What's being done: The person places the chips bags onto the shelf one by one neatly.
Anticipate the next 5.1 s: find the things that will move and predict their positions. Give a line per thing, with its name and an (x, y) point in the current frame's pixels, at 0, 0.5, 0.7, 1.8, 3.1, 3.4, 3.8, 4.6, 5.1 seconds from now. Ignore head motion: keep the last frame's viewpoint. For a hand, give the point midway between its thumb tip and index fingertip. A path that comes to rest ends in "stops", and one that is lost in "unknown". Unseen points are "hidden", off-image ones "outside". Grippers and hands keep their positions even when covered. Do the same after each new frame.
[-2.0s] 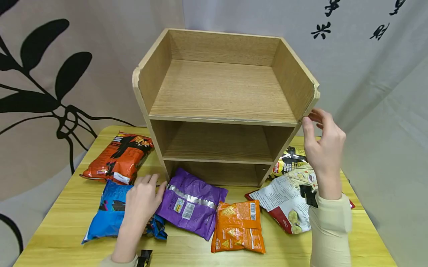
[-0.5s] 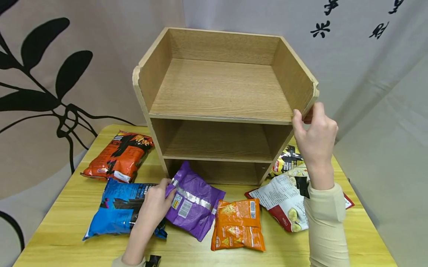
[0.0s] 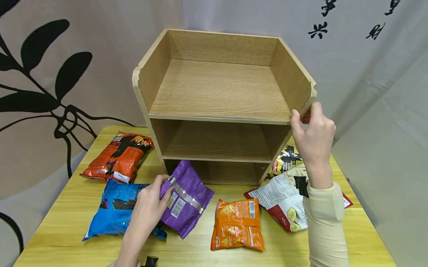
purple Krax chips bag: (185, 199) (182, 199) (187, 198) (210, 214) (219, 210) (218, 212) (207, 208) (205, 150) (214, 119)
left hand: (167, 183) (171, 186) (182, 190) (201, 205) (190, 198) (189, 195) (189, 190) (164, 141) (172, 99)

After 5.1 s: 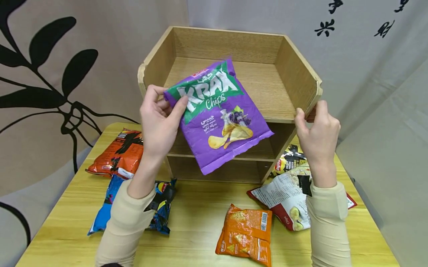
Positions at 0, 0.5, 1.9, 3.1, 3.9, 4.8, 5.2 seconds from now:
purple Krax chips bag: (218, 116) (232, 105) (252, 93) (252, 83) (254, 82) (255, 78) (255, 78)
left hand: (177, 96) (187, 82) (245, 122) (244, 114) (247, 117) (261, 161) (249, 228)

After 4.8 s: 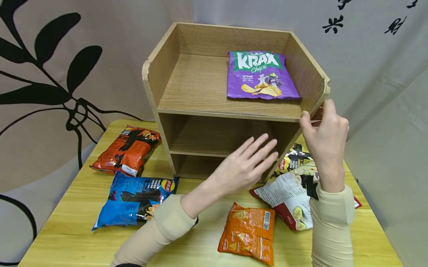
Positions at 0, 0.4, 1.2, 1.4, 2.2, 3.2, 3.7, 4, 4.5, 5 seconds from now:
small orange corn chips bag: (248, 233) (249, 233) (245, 229) (243, 226) (240, 209) (241, 208) (235, 203) (234, 201) (229, 198) (225, 203)
left hand: (266, 161) (252, 228) (246, 230) (243, 227) (237, 207) (236, 204) (232, 198) (230, 188) (233, 209) (222, 209)

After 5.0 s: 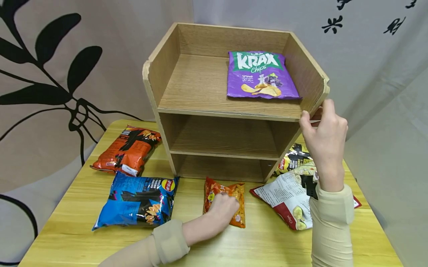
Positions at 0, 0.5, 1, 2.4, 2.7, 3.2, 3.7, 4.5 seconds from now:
small orange corn chips bag: (225, 202) (221, 197) (215, 197) (225, 187) (228, 179) (205, 125) (196, 101) (193, 100)
left hand: (222, 209) (237, 200) (227, 193) (219, 195) (228, 189) (214, 143) (206, 111) (204, 114)

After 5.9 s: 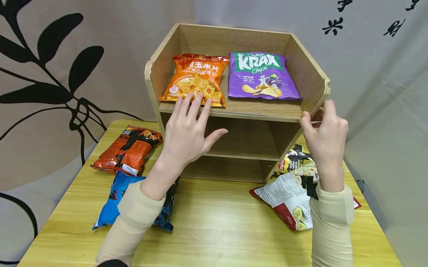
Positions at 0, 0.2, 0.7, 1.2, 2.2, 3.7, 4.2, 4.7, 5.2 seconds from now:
small orange corn chips bag: (197, 80) (199, 77) (199, 75) (198, 69) stops
blue Lay's chips bag: (137, 201) (137, 201) (137, 201) (137, 201) (139, 201) (129, 187) (125, 176) (133, 174) (135, 180)
left hand: (214, 115) (214, 111) (215, 107) (214, 107) (150, 181) (126, 177) (125, 174) (136, 175) (143, 173)

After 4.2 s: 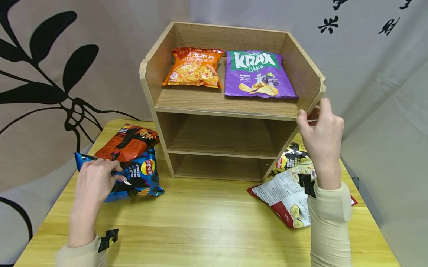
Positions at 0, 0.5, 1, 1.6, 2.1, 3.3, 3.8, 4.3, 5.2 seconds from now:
blue Lay's chips bag: (122, 177) (129, 174) (131, 180) (128, 179) (126, 179) (132, 192) (136, 196) (134, 198) (136, 200)
left hand: (121, 175) (132, 175) (140, 173) (137, 170) (137, 177) (141, 191) (135, 188) (133, 189) (134, 192)

